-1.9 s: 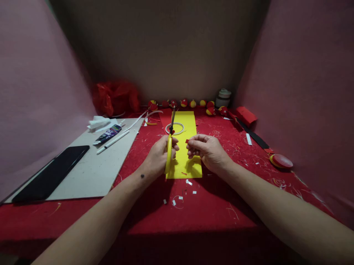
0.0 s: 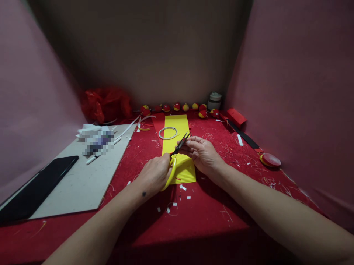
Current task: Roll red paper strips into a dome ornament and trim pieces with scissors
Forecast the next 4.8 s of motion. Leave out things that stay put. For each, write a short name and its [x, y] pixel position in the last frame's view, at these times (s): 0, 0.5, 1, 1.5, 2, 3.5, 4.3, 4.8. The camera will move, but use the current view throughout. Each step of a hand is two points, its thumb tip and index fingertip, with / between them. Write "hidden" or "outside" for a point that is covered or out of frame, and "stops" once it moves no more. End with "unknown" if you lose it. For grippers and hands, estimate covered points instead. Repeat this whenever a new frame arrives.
yellow-handled scissors: [174, 154] [170, 148] [171, 151] [172, 156] [172, 157] [165, 147] [160, 135] [165, 142]
small red paper piece: [181, 144] [181, 143] [184, 144] [185, 145] [186, 146] [183, 148] [175, 154] [181, 145]
left hand: [173, 166]/[170, 167] [168, 161]/[167, 162] [167, 163]/[166, 163] [168, 167]/[165, 168] [168, 171]/[165, 169] [166, 161]/[163, 162] [175, 151]/[172, 146] [168, 158]/[166, 156]
right hand: [186, 141]/[188, 141] [185, 142]/[187, 142] [183, 146]/[186, 144] [185, 152]/[185, 149] [186, 154]/[186, 151] [183, 151]/[185, 150] [177, 159]/[178, 157] [181, 147]/[183, 147]

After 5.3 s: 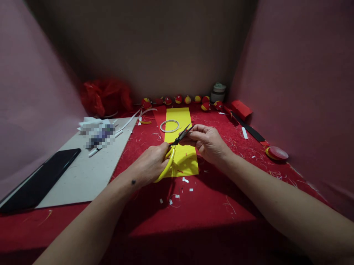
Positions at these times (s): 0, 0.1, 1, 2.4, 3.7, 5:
yellow-handled scissors: [175, 144] [175, 144] [162, 128] [162, 127] [175, 145] [167, 135]
small red paper piece: [186, 133] [186, 133] [183, 141] [174, 147] [183, 133] [183, 137]
left hand: [172, 158]/[169, 160] [172, 157]/[170, 160] [176, 147]/[171, 144] [175, 145]/[171, 140] [174, 158]/[172, 161] [171, 151]/[173, 149]
right hand: [187, 135]/[189, 134] [187, 135]/[189, 135] [181, 145]/[184, 144] [174, 152]/[176, 153] [189, 130]/[192, 132] [184, 136]/[185, 139]

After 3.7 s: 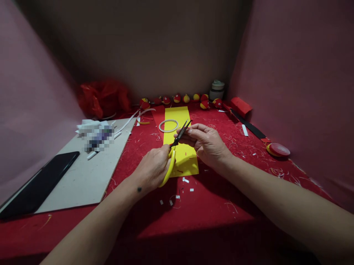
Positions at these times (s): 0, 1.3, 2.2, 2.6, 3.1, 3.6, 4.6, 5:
yellow-handled scissors: [174, 145] [166, 135] [159, 129] [163, 130] [171, 143] [174, 145] stops
small red paper piece: [181, 132] [182, 137] [176, 147] [176, 148] [183, 133] stops
left hand: [173, 158]/[172, 161] [170, 151]/[172, 149] [177, 146]/[172, 140] [178, 147]/[174, 142] [172, 156]/[169, 159] stops
right hand: [188, 129]/[191, 131] [183, 135]/[184, 138] [176, 148]/[180, 152] [175, 149]/[179, 151] [187, 129]/[190, 130] [187, 130]/[190, 132] stops

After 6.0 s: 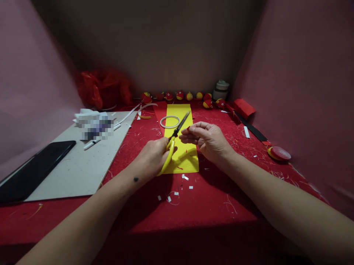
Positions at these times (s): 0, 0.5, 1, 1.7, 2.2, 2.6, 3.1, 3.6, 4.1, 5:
yellow-handled scissors: [174, 136] [167, 123] [163, 121] [167, 124] [163, 123] [167, 125] [169, 128] [171, 132] [174, 142] [174, 142]
small red paper piece: [185, 131] [178, 143] [175, 142] [176, 144] [177, 143] [176, 144] [177, 146] [182, 138] [186, 133] [187, 133]
left hand: [175, 149]/[170, 156] [184, 144]/[175, 140] [178, 142]/[171, 137] [180, 144]/[174, 140] [173, 143]/[170, 138] [179, 146]/[174, 141] [181, 147]/[176, 143] [169, 147]/[170, 148] [168, 153]/[166, 156] [169, 152]/[167, 156]
right hand: [189, 128]/[192, 130] [179, 142]/[181, 145] [182, 139]/[182, 141] [177, 145]/[181, 148] [179, 143]/[183, 149] [179, 144]/[183, 150] [176, 147]/[181, 150] [183, 138]/[186, 139] [188, 132]/[189, 131] [188, 134]/[188, 132]

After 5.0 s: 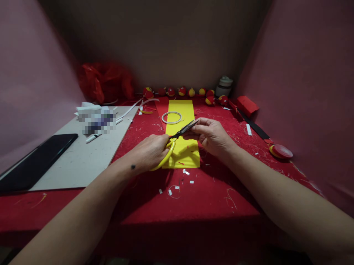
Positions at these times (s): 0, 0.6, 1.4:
yellow-handled scissors: [175, 137] [170, 123] [170, 120]
small red paper piece: [189, 128] [187, 129] [179, 142]
left hand: [171, 147]/[168, 151] [175, 140]/[174, 139] [179, 142]/[177, 136]
right hand: [190, 129]/[190, 127] [188, 128]/[189, 129] [181, 142]/[183, 145]

